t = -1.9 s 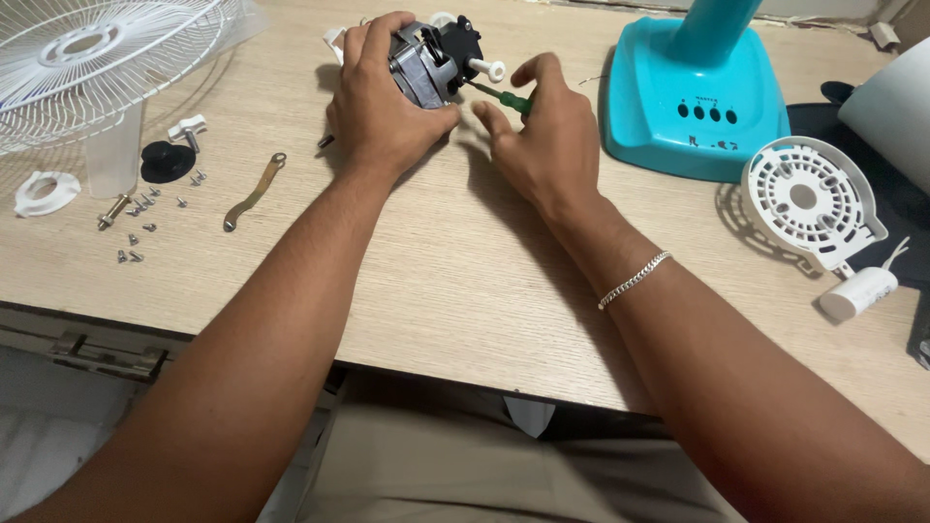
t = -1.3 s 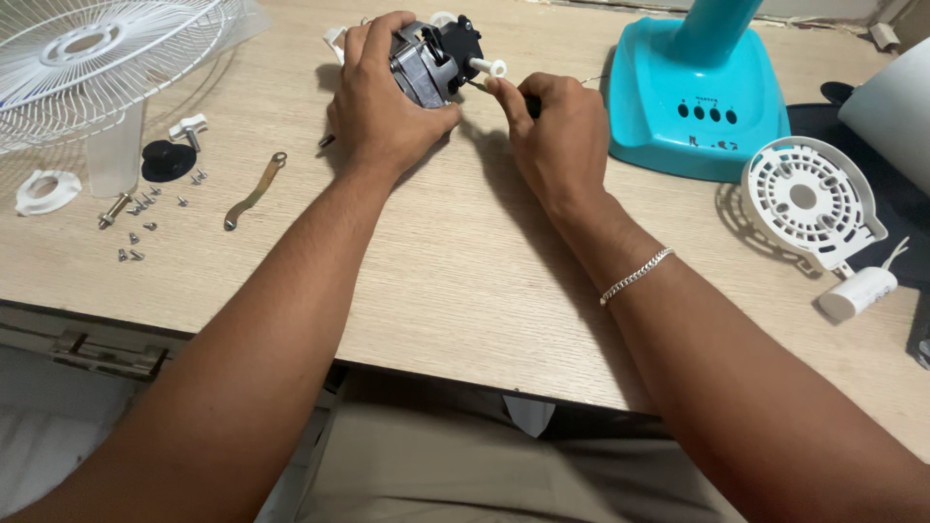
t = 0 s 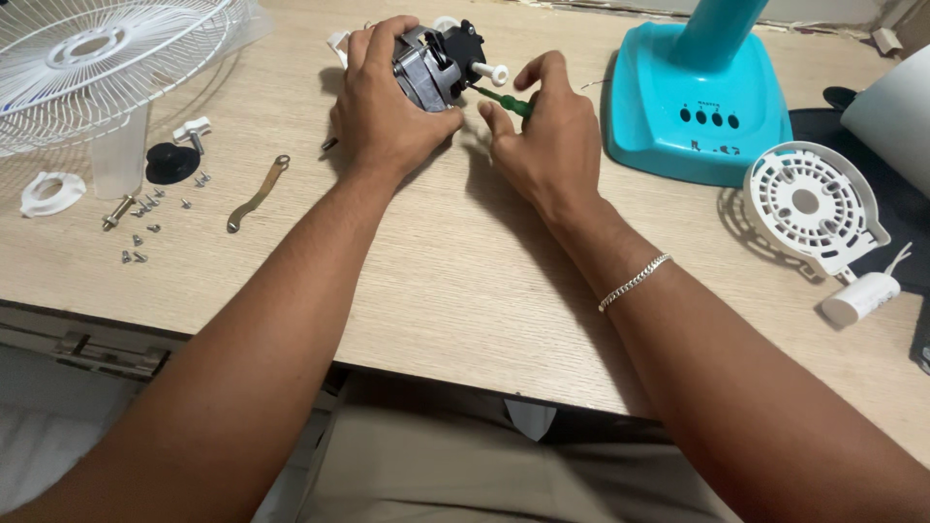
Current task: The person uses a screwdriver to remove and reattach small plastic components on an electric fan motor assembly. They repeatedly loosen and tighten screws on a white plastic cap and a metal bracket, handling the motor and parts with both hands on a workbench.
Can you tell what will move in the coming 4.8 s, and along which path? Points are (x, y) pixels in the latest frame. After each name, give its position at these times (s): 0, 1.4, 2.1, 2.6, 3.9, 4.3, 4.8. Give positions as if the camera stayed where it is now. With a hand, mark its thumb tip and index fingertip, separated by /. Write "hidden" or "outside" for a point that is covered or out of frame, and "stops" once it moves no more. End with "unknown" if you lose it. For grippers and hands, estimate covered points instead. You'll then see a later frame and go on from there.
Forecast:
right hand: (488, 108)/(526, 87) (496, 93)/(522, 101) (496, 97)/(526, 100) (489, 98)/(527, 106) (503, 84)/(530, 109) (500, 94)/(531, 98) (496, 104)/(533, 101)

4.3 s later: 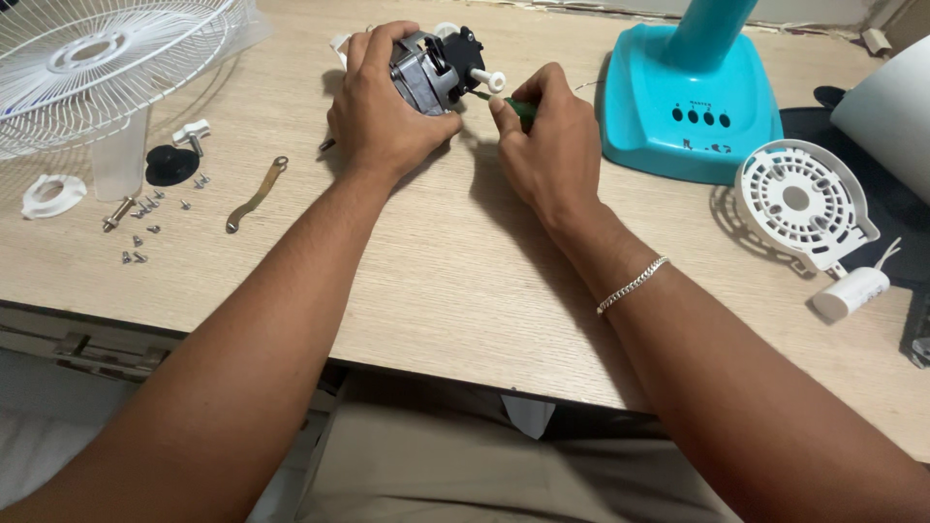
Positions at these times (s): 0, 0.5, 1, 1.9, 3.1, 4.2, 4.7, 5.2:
grey fan motor with black gearbox: (426, 73) (425, 72) (426, 74) (426, 72) (425, 75) (433, 78) (444, 79) (445, 82)
green-handled screwdriver: (517, 108) (514, 114) (512, 116) (518, 119) (513, 124) (511, 63) (523, 63) (525, 61)
left hand: (446, 119)/(409, 33) (447, 119)/(409, 35) (448, 119)/(409, 35) (447, 119)/(409, 31) (448, 122)/(409, 39) (457, 125)/(423, 47) (463, 119)/(428, 40) (466, 126)/(432, 40)
right hand: (493, 95)/(523, 99) (489, 105)/(525, 102) (480, 113)/(524, 104) (483, 100)/(517, 120) (483, 118)/(506, 125) (514, 71)/(503, 90) (525, 72)/(517, 101) (528, 67)/(521, 100)

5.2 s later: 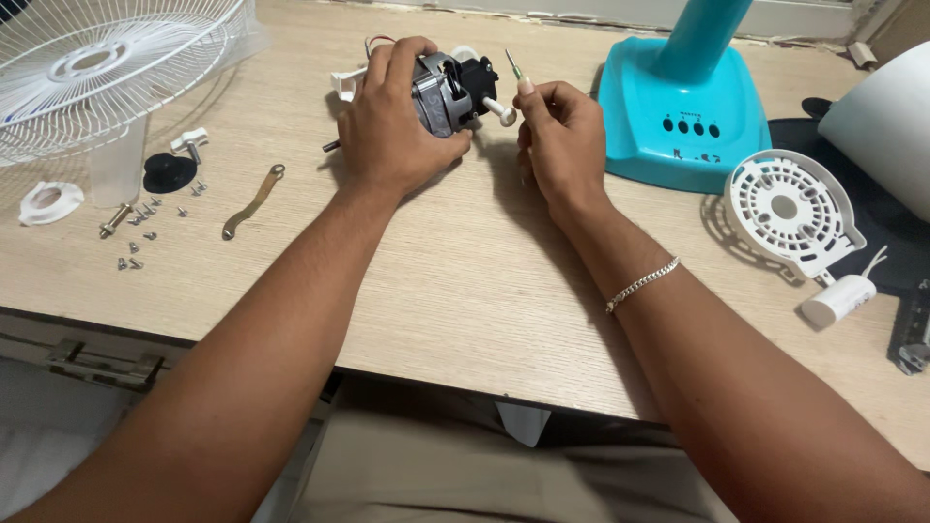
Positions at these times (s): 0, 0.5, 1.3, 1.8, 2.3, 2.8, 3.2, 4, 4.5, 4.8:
grey fan motor with black gearbox: (442, 94) (439, 95) (443, 88) (443, 85) (447, 89) (442, 84) (420, 59) (405, 27) outside outside
green-handled screwdriver: (519, 76) (526, 76) (531, 90) (535, 97) (552, 105) (566, 99) (553, 102) (567, 106) (540, 106) (536, 103)
left hand: (462, 137)/(428, 54) (460, 135)/(432, 54) (468, 137)/(448, 57) (478, 148)/(453, 63) (493, 159)/(455, 74) (483, 164)/(465, 83) (458, 166)/(436, 53) (412, 147)/(388, 62) (439, 110)/(375, 62) (469, 130)/(390, 35)
right hand: (522, 82)/(515, 113) (529, 82)/(521, 109) (531, 96)/(529, 118) (537, 106)/(534, 127) (555, 114)/(552, 135) (569, 107)/(560, 143) (552, 115)/(542, 142) (546, 107)/(545, 103) (518, 106)/(519, 113) (514, 102)/(513, 108)

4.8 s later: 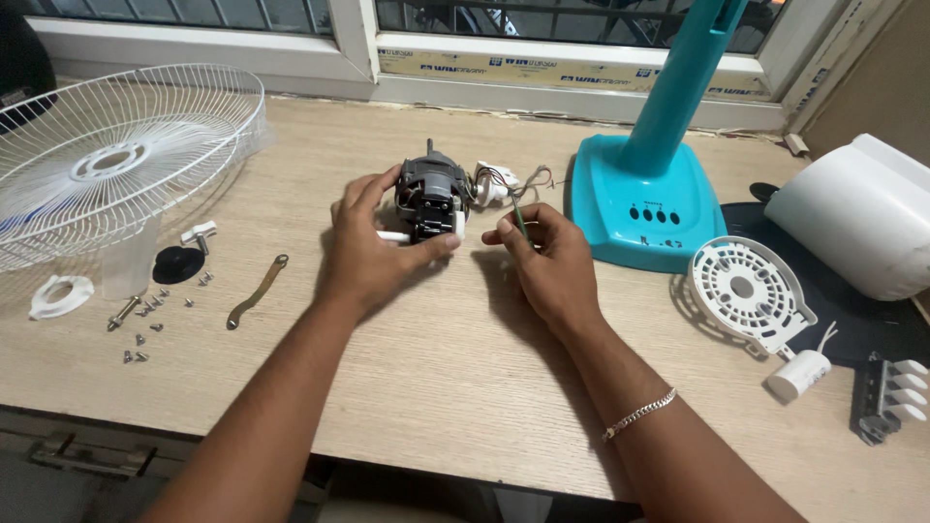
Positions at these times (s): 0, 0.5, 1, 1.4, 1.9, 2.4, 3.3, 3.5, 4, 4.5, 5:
grey fan motor with black gearbox: (432, 192) (440, 187) (436, 199) (436, 199) (436, 199) (436, 199) (436, 199) (436, 199) (449, 205) stops
green-handled screwdriver: (520, 224) (515, 229) (512, 241) (506, 243) (504, 248) (506, 266) (508, 241) (508, 230) (506, 218) (501, 229) (497, 231)
curved brass-coloured metal link bracket: (259, 293) (259, 293) (252, 295) (247, 296) (298, 310) (436, 315) (451, 251) (444, 249) (445, 249) (444, 262) (441, 262)
left hand: (464, 249)/(396, 169) (398, 211)/(378, 154) (290, 241)/(284, 225) (240, 288)/(227, 289) (291, 302)/(281, 291) (424, 289)/(416, 281) (430, 238)/(424, 220) (421, 227)/(414, 212) (424, 232)/(409, 211) (424, 247)/(394, 204) (427, 250)/(398, 208)
right hand: (501, 224)/(500, 227) (495, 232)/(494, 237) (482, 240)/(482, 239) (479, 246)/(479, 242) (480, 256)/(479, 249) (473, 269)/(480, 256) (477, 248)/(483, 241) (473, 234)/(476, 229) (473, 221)/(471, 221) (471, 239)/(467, 237) (466, 241)/(465, 238)

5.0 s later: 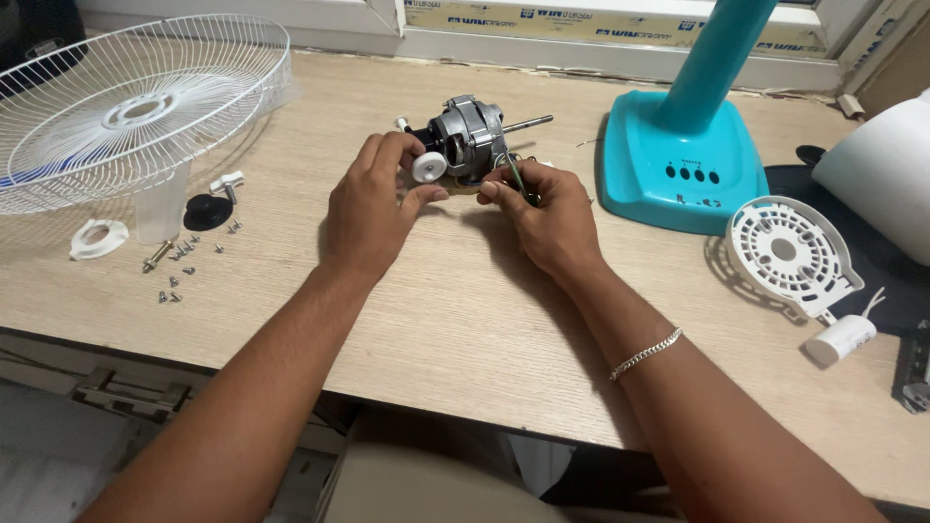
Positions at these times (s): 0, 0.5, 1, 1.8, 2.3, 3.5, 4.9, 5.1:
green-handled screwdriver: (519, 179) (520, 179) (522, 179) (525, 176) (526, 174) (526, 174) (573, 163) (577, 161)
curved brass-coloured metal link bracket: (462, 190) (463, 189) (461, 189) (463, 185) (464, 186) (464, 187) (511, 165) (511, 166)
left hand: (447, 196)/(418, 153) (447, 196)/(421, 158) (449, 210)/(416, 161) (420, 176)/(419, 141) (428, 176)/(425, 158) (427, 180)/(422, 172) (419, 171)/(432, 147) (419, 173)/(430, 149)
right hand: (487, 189)/(486, 186) (487, 187)/(484, 183) (489, 186)/(488, 184) (495, 182)/(492, 178) (495, 181)/(492, 176) (498, 181)/(492, 181) (558, 141)/(524, 159) (566, 134)/(524, 158)

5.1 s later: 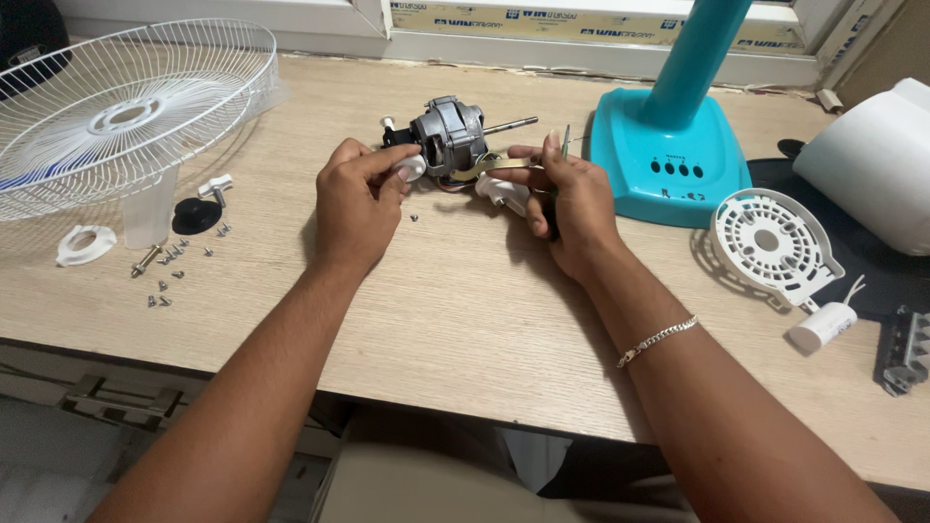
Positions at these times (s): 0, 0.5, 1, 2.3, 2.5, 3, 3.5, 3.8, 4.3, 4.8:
green-handled screwdriver: (562, 158) (559, 167) (562, 165) (533, 171) (534, 170) (533, 165) (525, 169) (512, 177) (534, 167) (479, 162)
curved brass-coloured metal link bracket: (497, 164) (500, 160) (500, 156) (459, 168) (458, 183) (492, 186) (473, 180) (467, 181) (482, 168) (451, 166)
left hand: (406, 173)/(416, 149) (398, 170)/(415, 146) (402, 169)/(414, 146) (431, 171)/(426, 148) (442, 184)/(433, 175) (411, 155)/(400, 158) (429, 175)/(417, 165) (406, 168)/(412, 135) (390, 166)/(402, 148) (395, 170)/(391, 151)
right hand: (550, 132)/(510, 156) (512, 165)/(515, 150) (519, 158)/(521, 147) (485, 181)/(486, 183) (491, 165)/(494, 162) (491, 158)/(492, 165) (471, 178)/(475, 173) (467, 180)/(462, 170) (477, 181)/(485, 167) (461, 170)/(455, 153)

